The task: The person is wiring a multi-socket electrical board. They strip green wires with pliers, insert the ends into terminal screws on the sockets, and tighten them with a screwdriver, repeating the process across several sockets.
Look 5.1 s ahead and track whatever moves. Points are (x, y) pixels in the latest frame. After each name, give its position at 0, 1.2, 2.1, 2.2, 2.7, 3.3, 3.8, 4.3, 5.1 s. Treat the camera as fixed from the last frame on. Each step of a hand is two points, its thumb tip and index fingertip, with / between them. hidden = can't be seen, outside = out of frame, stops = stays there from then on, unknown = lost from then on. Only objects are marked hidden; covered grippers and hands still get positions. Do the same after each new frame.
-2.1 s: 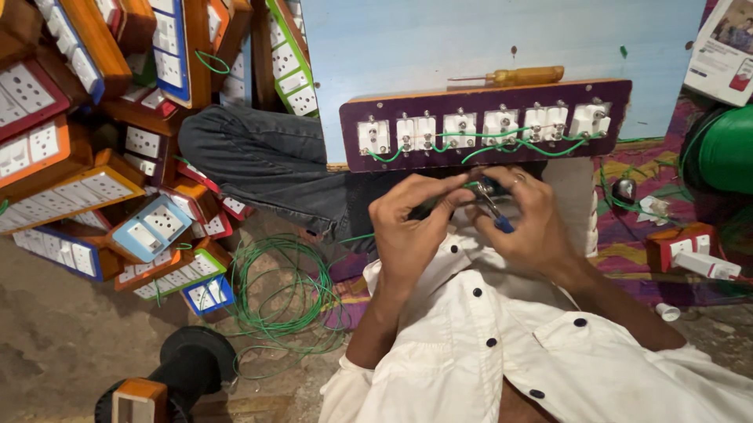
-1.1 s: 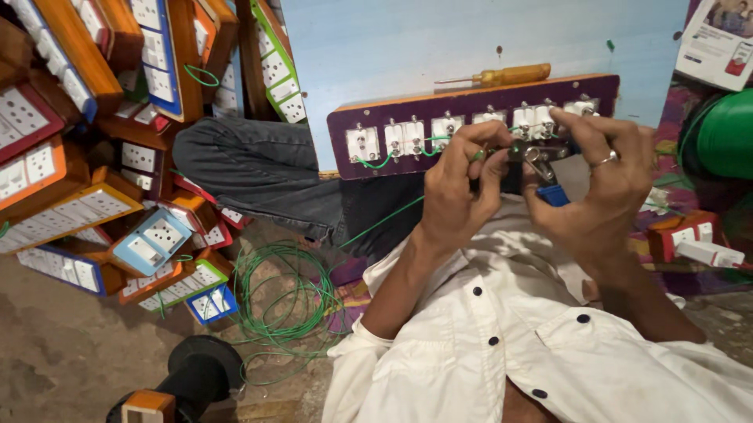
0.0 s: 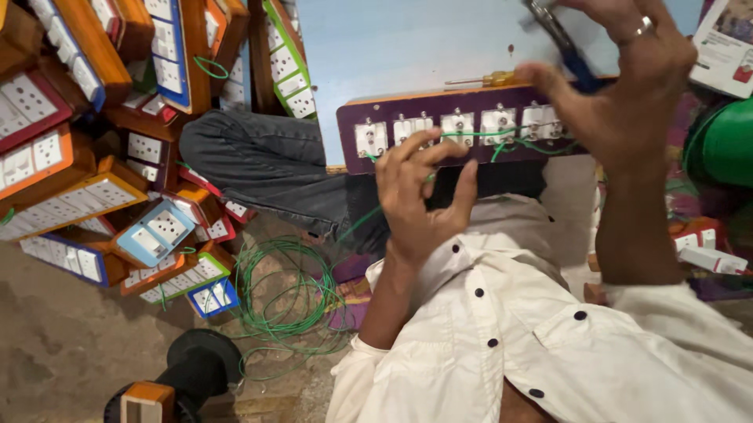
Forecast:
blue-handled wire stripper pliers: (565, 45) (533, 17) stops
yellow-handled screwdriver: (497, 79) (536, 186) (519, 169) (520, 170) (508, 163) (563, 137) (522, 143) (514, 155) (511, 164)
left hand: (477, 169)/(452, 163) (452, 170)/(434, 180) (446, 172)/(452, 149) (444, 177)/(454, 149) (450, 173)/(457, 138) (469, 150)/(456, 134) (476, 149)/(447, 142) (471, 161)/(473, 131) (494, 173)/(477, 146)
right hand: (544, 77)/(570, 15) (491, 148)/(496, 145) (480, 143)/(490, 133) (482, 142)/(490, 132) (479, 145)/(486, 132) (549, 132)/(565, 97) (525, 142)/(542, 126) (504, 173)/(505, 165) (487, 188)/(500, 165)

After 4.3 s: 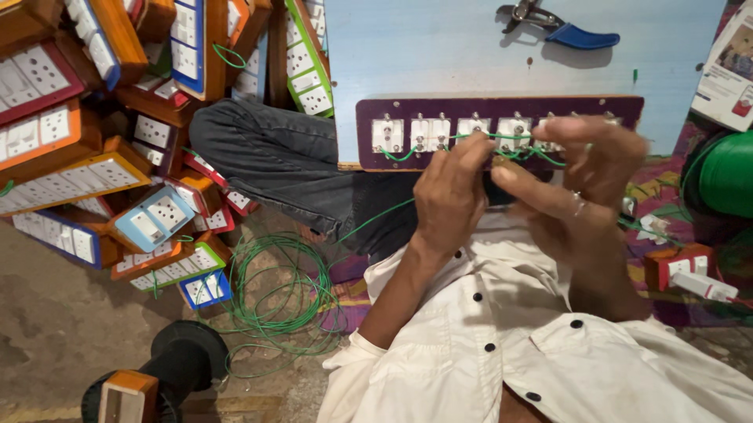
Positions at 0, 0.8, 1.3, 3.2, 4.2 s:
blue-handled wire stripper pliers: (559, 29) (559, 29) (559, 29) hidden (437, 221)
yellow-handled screwdriver: (529, 165) (525, 174) (525, 158) (506, 88) (506, 88)
left hand: (482, 169)/(488, 139) (507, 181)/(494, 153) (499, 159)/(480, 143) (388, 163)/(384, 148) (411, 205)/(404, 192)
right hand: (519, 182)/(522, 173) (502, 195)/(517, 172) (550, 161)/(528, 157) (582, 20)/outside (424, 226)/(428, 196)

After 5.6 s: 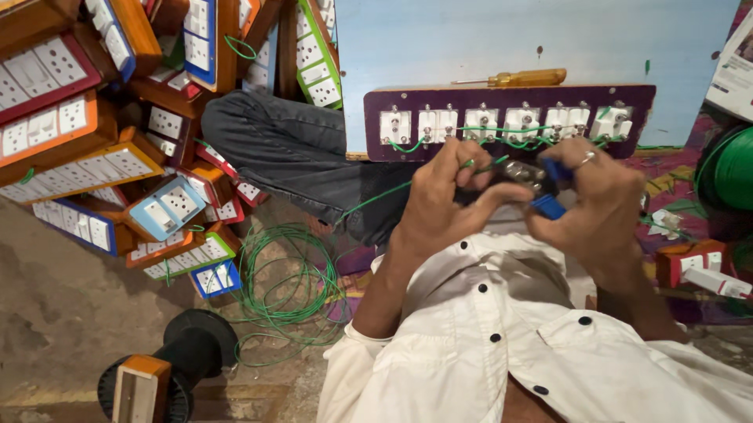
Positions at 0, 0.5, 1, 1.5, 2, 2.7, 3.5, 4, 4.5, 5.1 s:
blue-handled wire stripper pliers: (537, 186) (558, 25) outside stops
yellow-handled screwdriver: (515, 79) (515, 79) (565, 93) (444, 143) (427, 166) (474, 177) (464, 174) (461, 168) (461, 142) (432, 141)
long coiled green wire: (289, 277) (288, 284) (279, 290) (265, 293) (262, 296) (266, 286) (271, 278) (270, 278) (267, 282) (267, 283)
left hand: (520, 193)/(473, 177) (426, 151)/(397, 167) (421, 148)/(398, 155) (418, 149)/(393, 139) (420, 159)/(391, 146) (367, 163)/(371, 161) (387, 166)/(383, 151) (391, 158)/(398, 132) (423, 144)/(400, 117) (407, 141)/(396, 122)
right hand: (522, 184)/(549, 165) (530, 84)/(574, 22) (653, 43)/(671, 1) (440, 138)/(426, 137) (435, 171)/(423, 161) (438, 156)/(442, 146) (416, 144)/(421, 130) (419, 142)/(423, 127) (469, 153)/(490, 125) (432, 147)/(417, 141)

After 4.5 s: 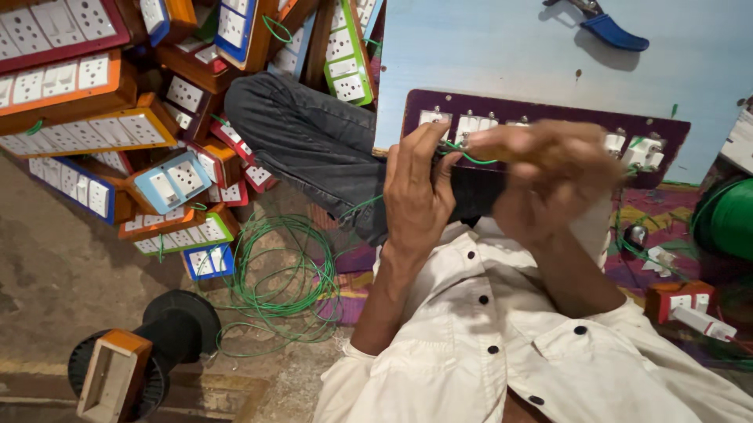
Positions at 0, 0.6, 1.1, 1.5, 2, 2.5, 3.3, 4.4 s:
yellow-handled screwdriver: (518, 150) (477, 147) (471, 162) (458, 158) (456, 160) hidden hidden (513, 90)
long coiled green wire: (285, 268) (283, 269) (288, 271) (290, 271) (291, 271) (286, 273) (292, 276) (323, 268)
left hand: (459, 149)/(444, 119) (442, 144)/(438, 123) (454, 155)/(447, 121) (458, 165)/(444, 131) (464, 169)/(441, 145) (446, 161)/(455, 146) (453, 243)/(450, 229) (539, 213)/(574, 161)
right hand: (526, 162)/(559, 136) (479, 152)/(467, 144) (440, 190)/(434, 174) (439, 186)/(446, 174) (448, 179)/(431, 171) (457, 177)/(461, 173) (431, 313)/(450, 310) outside/(720, 77)

